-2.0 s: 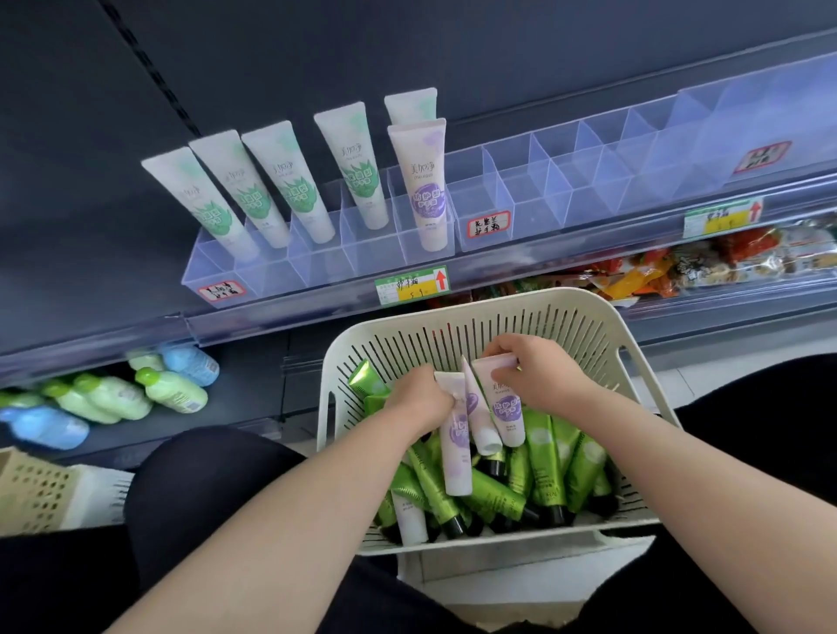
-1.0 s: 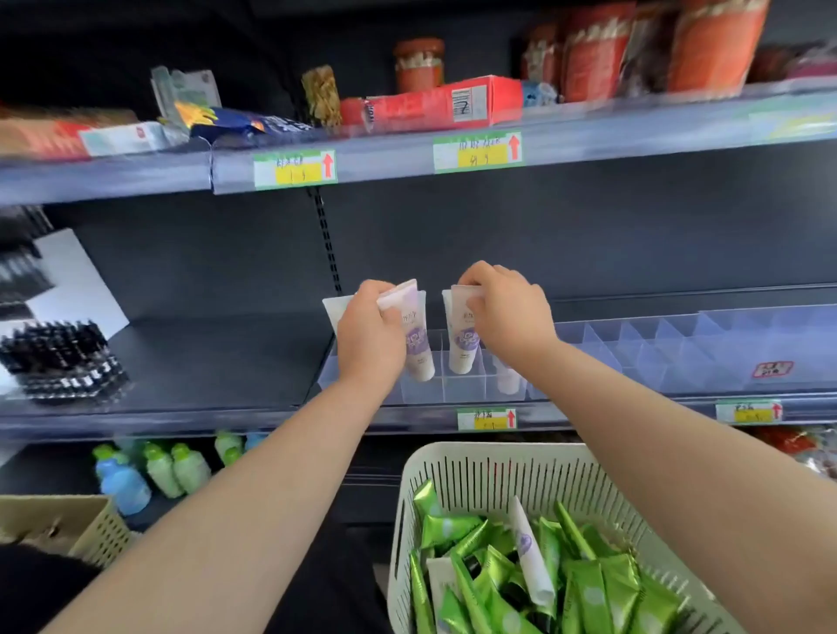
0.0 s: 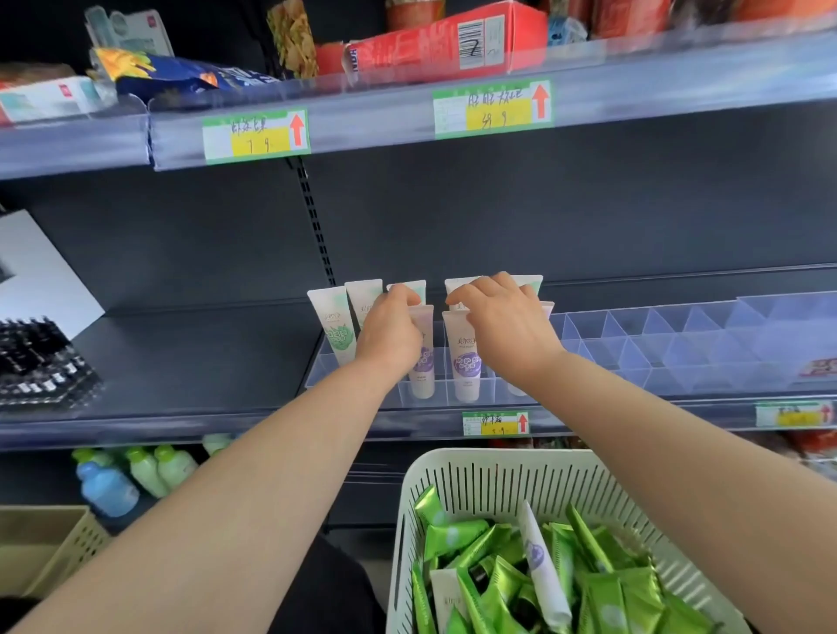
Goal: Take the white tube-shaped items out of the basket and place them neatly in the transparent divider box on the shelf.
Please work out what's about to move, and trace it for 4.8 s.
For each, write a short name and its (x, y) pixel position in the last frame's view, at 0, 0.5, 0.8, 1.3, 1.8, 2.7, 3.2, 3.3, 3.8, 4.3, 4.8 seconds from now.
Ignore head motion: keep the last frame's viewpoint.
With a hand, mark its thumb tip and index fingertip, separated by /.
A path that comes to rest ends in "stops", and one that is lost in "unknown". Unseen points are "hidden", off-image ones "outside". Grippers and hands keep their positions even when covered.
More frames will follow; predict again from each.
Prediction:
white tube with purple label: (464, 356) (469, 366) (480, 381) stops
white tube with purple label: (447, 596) (447, 596) (447, 596) (447, 596) (447, 596) outside outside outside (498, 552) (358, 418) (287, 333)
white tube with purple label: (541, 565) (541, 565) (541, 565) (541, 565) (542, 581) (559, 554) (555, 582) (554, 578) (551, 505) (444, 389) (357, 334)
left hand: (397, 327)/(413, 298) (406, 316)/(420, 286) (439, 380)/(447, 355) (465, 507)/(475, 481) (453, 533)/(472, 511) (449, 568)/(462, 569) (471, 575)/(458, 567) (474, 569)/(461, 559) (478, 465)/(478, 471) (334, 346)/(346, 347) (269, 305)/(286, 283)
right hand: (482, 320)/(453, 288) (504, 344)/(467, 311) (534, 393)/(491, 362) (557, 510)/(529, 482) (536, 547)/(527, 497) (552, 533)/(555, 525) (539, 533)/(536, 527) (540, 531)/(533, 515) (549, 468)/(537, 448) (449, 335)/(439, 321) (359, 291)/(358, 287)

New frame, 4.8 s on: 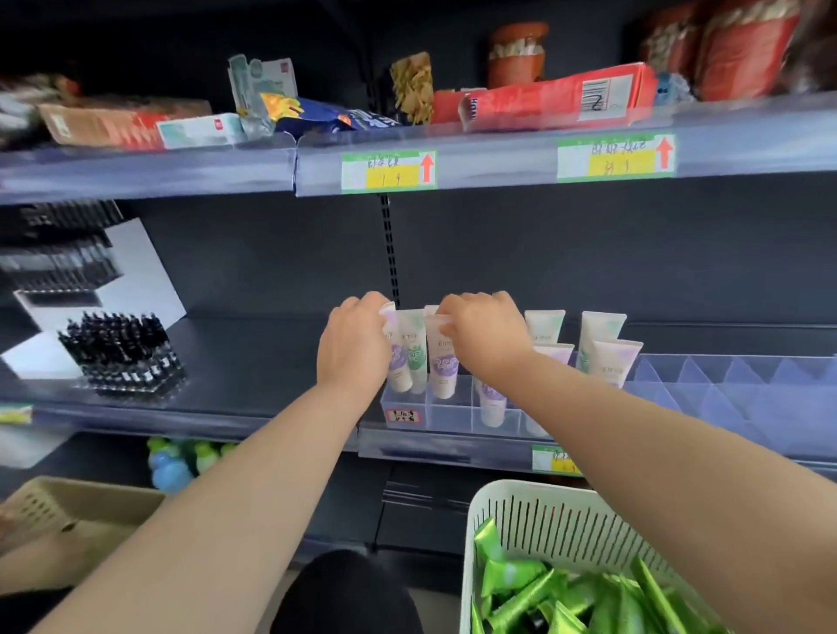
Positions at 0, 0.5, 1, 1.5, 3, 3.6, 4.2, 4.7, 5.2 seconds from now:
white tube with purple label: (395, 350) (408, 370) (412, 377) (432, 385) stops
white tube with purple label: (442, 357) (440, 374) stops
transparent divider box: (494, 405) (494, 405) (494, 405) (494, 405) (494, 405) (500, 405) (497, 402) (489, 398) (479, 396)
left hand: (367, 321)/(382, 303) (392, 339)/(409, 334) (402, 327)/(412, 302) (410, 334)/(432, 307) (538, 424)/(544, 401) (502, 448)/(515, 416) (497, 450)/(517, 403) (481, 445)/(505, 394) (462, 449)/(490, 397)
right hand: (448, 315)/(445, 311) (453, 341)/(441, 325) (463, 339)/(447, 315) (508, 361)/(490, 330) (646, 455)/(623, 422) (622, 447)/(607, 403) (611, 457)/(596, 407) (594, 455)/(580, 401) (583, 451)/(566, 398)

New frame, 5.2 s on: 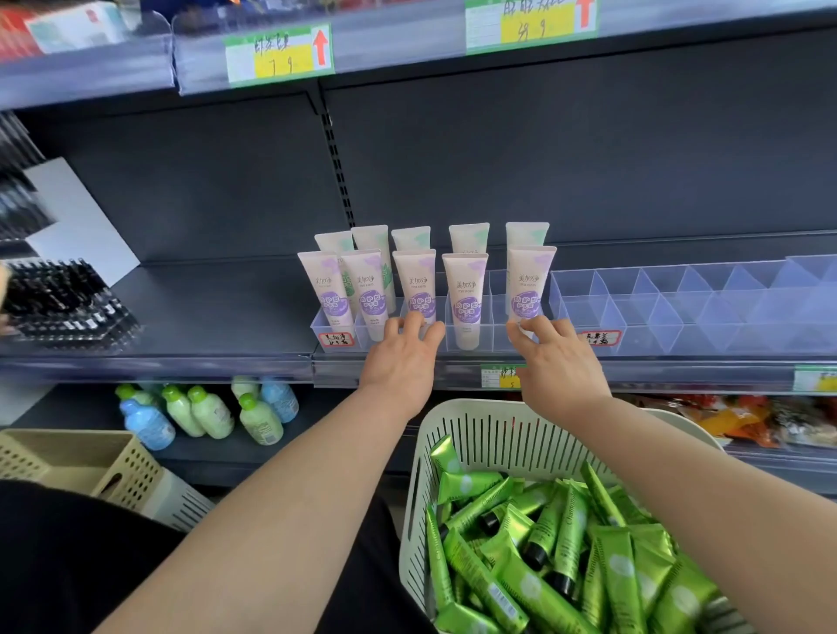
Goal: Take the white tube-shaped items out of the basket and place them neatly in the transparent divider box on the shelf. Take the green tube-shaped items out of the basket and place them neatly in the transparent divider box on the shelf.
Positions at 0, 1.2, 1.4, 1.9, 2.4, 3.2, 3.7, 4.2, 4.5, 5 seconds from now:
transparent divider box: (429, 320) (384, 321) (382, 324) stops
transparent divider box: (680, 307) (680, 307) (681, 310) (670, 308) (618, 313) stops
green tube with black cap: hidden hidden hidden hidden (555, 605) (555, 605) (554, 606) (596, 573) (666, 465) (725, 200)
green tube with black cap: hidden hidden hidden hidden (637, 593) (637, 593) (630, 587) (668, 528) (773, 425) (814, 208)
left hand: (409, 371)/(436, 319) (420, 384)/(444, 334) (494, 370)/(526, 332) (559, 365)/(602, 325) (512, 363)/(539, 331) (518, 484)/(529, 490) (494, 555)/(520, 551) (582, 526)/(579, 519) (621, 407)/(626, 400) (689, 156)/(706, 149)
right hand: (525, 363)/(510, 314) (535, 372)/(515, 315) (599, 371)/(585, 307) (684, 377)/(677, 310) (635, 381)/(614, 319) (616, 515)/(606, 494) (602, 540)/(596, 520) (651, 502)/(642, 482) (756, 372)/(736, 359) (822, 171)/(799, 161)

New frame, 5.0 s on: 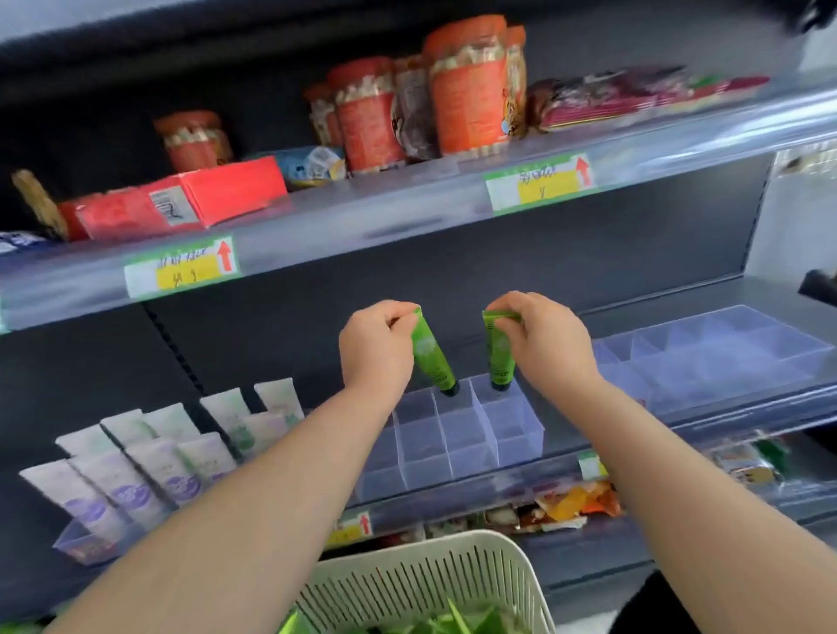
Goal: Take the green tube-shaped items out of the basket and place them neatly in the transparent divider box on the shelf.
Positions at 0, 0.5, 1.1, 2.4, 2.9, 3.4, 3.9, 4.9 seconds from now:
green tube with black cap: (432, 356) (479, 353) (482, 372) (486, 357) stops
green tube with black cap: (501, 349) (508, 363) (502, 367) (476, 390) stops
green tube with black cap: hidden hidden hidden outside outside outside outside (388, 419)
green tube with black cap: outside outside outside outside outside outside outside (457, 426)
left hand: (408, 315)/(420, 307) (467, 312)/(480, 308) (472, 338)/(476, 325) outside/(366, 633) outside outside/(412, 621) outside (379, 381)/(384, 373)
right hand: (503, 316)/(491, 307) (509, 342)/(495, 340) (502, 350)/(489, 335) outside/(448, 608) outside (441, 580)/(442, 576) (452, 607)/(444, 593) (468, 382)/(456, 372)

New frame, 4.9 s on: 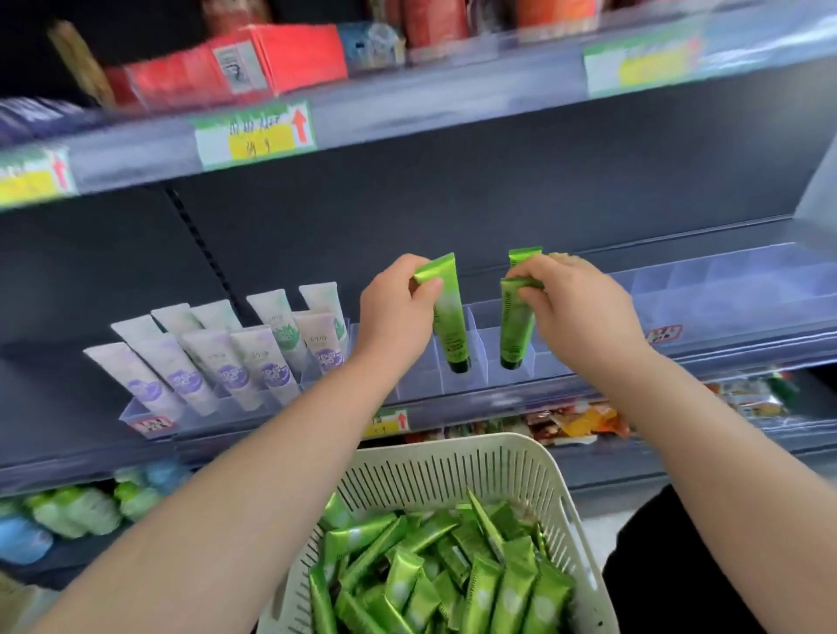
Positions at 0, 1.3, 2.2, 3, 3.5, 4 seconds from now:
green tube with black cap: (447, 314) (479, 289) stops
green tube with black cap: (515, 323) (496, 271) (497, 295) stops
green tube with black cap: (479, 597) (479, 597) (479, 597) (479, 597) (479, 597) (443, 575)
left hand: (436, 280)/(440, 273) (453, 269)/(450, 239) (452, 284)/(449, 257) (433, 476)/(433, 452) (399, 552)/(401, 531) (371, 584)/(393, 563)
right hand: (528, 284)/(514, 275) (506, 234)/(495, 224) (516, 261)/(491, 241) (487, 477)/(464, 461) (492, 569)/(485, 546) (446, 537)/(438, 525)

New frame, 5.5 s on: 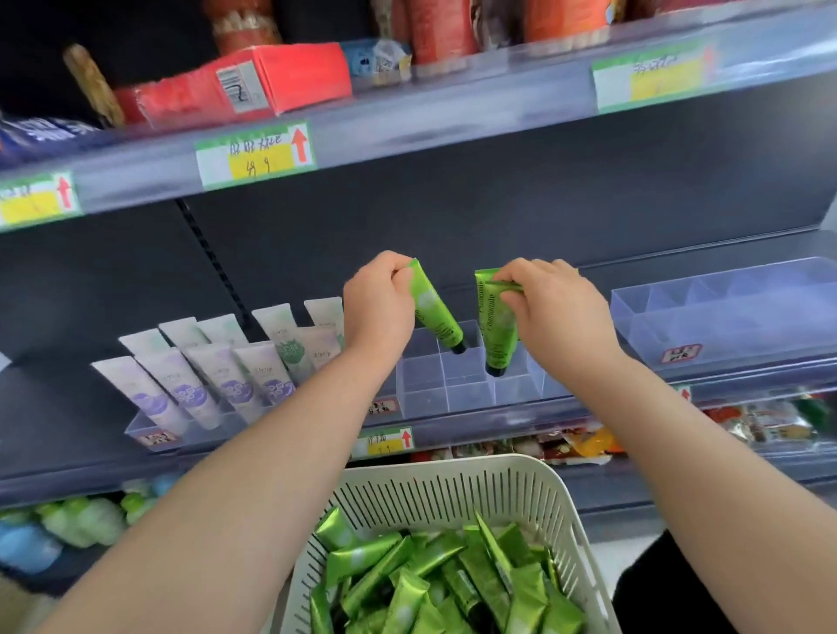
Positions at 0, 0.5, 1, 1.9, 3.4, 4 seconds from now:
green tube with black cap: (435, 309) (454, 311) (440, 318) stops
green tube with black cap: (497, 322) (513, 325) (470, 295) (468, 319) stops
left hand: (396, 269)/(412, 266) (450, 276)/(457, 279) (424, 281)/(426, 262) (460, 250)/(464, 235) (429, 432)/(432, 415) (400, 579)/(402, 556)
right hand: (511, 283)/(502, 276) (519, 292)/(511, 286) (480, 259)/(472, 253) (530, 299)/(509, 283) (499, 465)/(482, 448) (526, 600)/(524, 577)

